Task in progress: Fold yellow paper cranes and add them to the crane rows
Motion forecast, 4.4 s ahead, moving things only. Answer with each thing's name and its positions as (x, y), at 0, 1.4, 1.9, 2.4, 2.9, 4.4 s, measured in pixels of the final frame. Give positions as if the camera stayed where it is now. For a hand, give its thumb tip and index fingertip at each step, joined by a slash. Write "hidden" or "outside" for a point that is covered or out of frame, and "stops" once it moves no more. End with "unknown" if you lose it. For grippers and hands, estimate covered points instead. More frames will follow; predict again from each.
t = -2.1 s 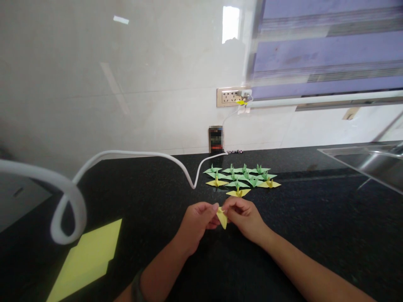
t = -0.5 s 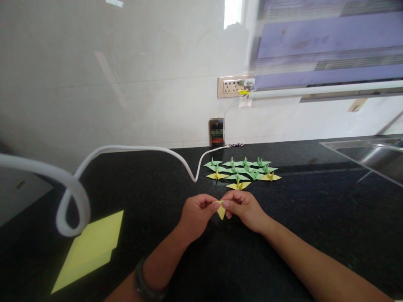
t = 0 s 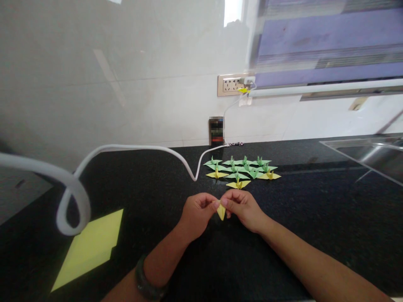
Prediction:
yellow origami paper: (221, 211) (217, 195) (218, 203) (216, 205) (217, 191) (219, 199)
left hand: (220, 203)/(220, 206) (221, 203)/(222, 204) (215, 198)/(216, 203) (214, 193)/(215, 203) (218, 197)/(219, 201) (211, 191)/(219, 196)
right hand: (223, 201)/(222, 206) (226, 193)/(224, 201) (221, 203)/(217, 200) (218, 207)/(214, 203) (222, 197)/(219, 207) (227, 194)/(223, 198)

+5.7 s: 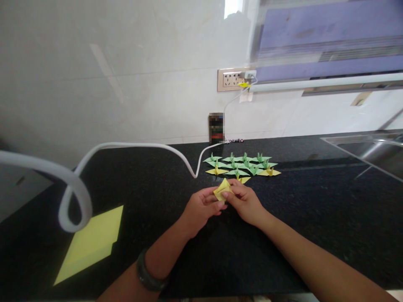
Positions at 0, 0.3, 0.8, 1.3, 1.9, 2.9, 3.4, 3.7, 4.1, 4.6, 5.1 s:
yellow origami paper: (222, 190) (223, 191) (222, 190) (224, 191) (220, 189) (220, 192) (220, 194) (217, 197) (221, 201) (222, 203) (221, 209)
left hand: (225, 202)/(224, 189) (222, 200)/(224, 199) (221, 197)/(223, 196) (223, 198)/(226, 199) (219, 195)/(220, 192) (213, 188)/(220, 193) (214, 188)/(222, 193) (211, 187)/(218, 192) (216, 193)/(220, 199) (219, 196)/(220, 201) (220, 199)/(220, 205)
right hand: (225, 193)/(220, 200) (227, 191)/(225, 204) (226, 193)/(224, 204) (224, 195)/(223, 204) (225, 200)/(217, 193) (221, 213)/(212, 196) (222, 208)/(213, 201) (220, 219)/(218, 214) (223, 193)/(223, 198) (226, 190)/(223, 198) (224, 194)/(221, 192)

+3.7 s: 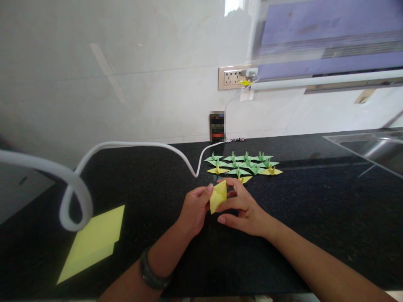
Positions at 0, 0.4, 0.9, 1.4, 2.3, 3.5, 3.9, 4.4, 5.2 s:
yellow origami paper: (219, 196) (223, 201) (223, 203) (222, 209) (218, 187) (215, 194) (217, 190) (213, 190) (214, 192)
left hand: (213, 187)/(219, 192) (217, 192)/(222, 199) (221, 195)/(221, 200) (222, 199)/(222, 205) (220, 192)/(218, 183) (219, 196)/(209, 185) (218, 198)/(214, 190) (220, 196)/(219, 193) (221, 197)/(219, 197)
right hand: (222, 219)/(219, 214) (224, 193)/(225, 198) (228, 189)/(224, 197) (226, 194)/(222, 191) (225, 191)/(223, 195) (221, 195)/(222, 197) (222, 191)/(221, 195) (223, 192)/(220, 193) (223, 194)/(218, 192)

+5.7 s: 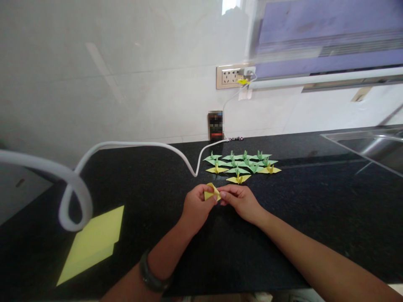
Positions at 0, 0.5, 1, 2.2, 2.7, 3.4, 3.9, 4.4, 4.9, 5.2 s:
yellow origami paper: (212, 192) (213, 191) (214, 191) (219, 196) (218, 198) (217, 199) (216, 201) (214, 196) stops
left hand: (218, 197)/(214, 193) (220, 196)/(210, 189) (222, 199)/(219, 190) (223, 204)/(223, 193) (222, 206)/(223, 194) (225, 202)/(223, 197) (223, 202)/(222, 195) (221, 201)/(221, 196) (223, 200)/(222, 197) (223, 203)/(223, 199)
right hand: (220, 195)/(215, 192) (220, 195)/(217, 195) (221, 193)/(220, 196) (223, 189)/(221, 192) (225, 189)/(225, 192) (223, 193)/(220, 196) stops

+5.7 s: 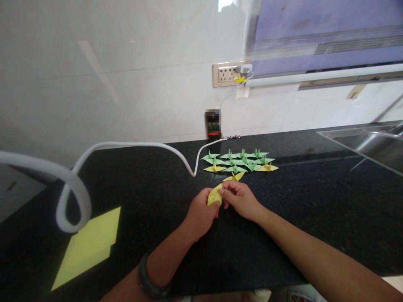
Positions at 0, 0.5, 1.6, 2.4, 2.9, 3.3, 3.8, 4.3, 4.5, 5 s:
yellow origami paper: (215, 195) (215, 195) (216, 195) (209, 196) (210, 195) (215, 197) (216, 201) (211, 189) (208, 187) (217, 203)
left hand: (220, 202)/(220, 197) (220, 201)/(221, 198) (220, 202)/(221, 199) (218, 197)/(213, 186) (220, 194)/(213, 186) (223, 202)/(217, 192) (222, 205)/(220, 195) (211, 191)/(206, 181) (206, 187)/(202, 179) (215, 194)/(217, 190)
right hand: (220, 191)/(220, 194) (222, 188)/(221, 194) (224, 185)/(223, 195) (217, 197)/(216, 197) (217, 196)/(216, 194) (216, 196)/(219, 199) (222, 189)/(220, 191) (223, 186)/(225, 192) (220, 192)/(224, 202) (218, 195)/(220, 191)

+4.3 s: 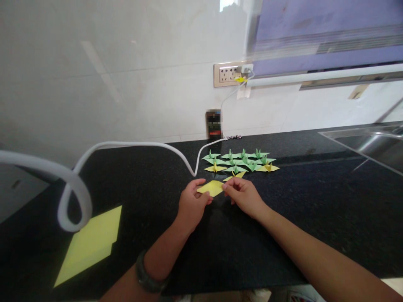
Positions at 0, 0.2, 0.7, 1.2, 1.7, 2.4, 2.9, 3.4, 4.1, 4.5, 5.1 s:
yellow origami paper: (211, 189) (209, 187) (217, 203) (216, 205) (217, 205) (213, 204) (214, 201) (220, 201) (219, 198) (219, 198) (218, 193)
left hand: (212, 191)/(206, 181) (206, 187)/(202, 179) (215, 194)/(218, 190) (215, 193)/(216, 191) (216, 191)/(217, 194) (212, 190)/(211, 189) (211, 189)/(209, 189) (220, 196)/(218, 191) (222, 197)/(225, 187) (222, 198)/(226, 189) (214, 188)/(217, 186)
right hand: (223, 186)/(226, 192) (220, 192)/(224, 202) (218, 195)/(220, 191) (218, 195)/(217, 194) (217, 196)/(219, 196) (217, 194)/(222, 203) (216, 200)/(218, 200) (224, 192)/(220, 194) (224, 193)/(217, 192) (225, 193)/(217, 192) (223, 189)/(224, 192)

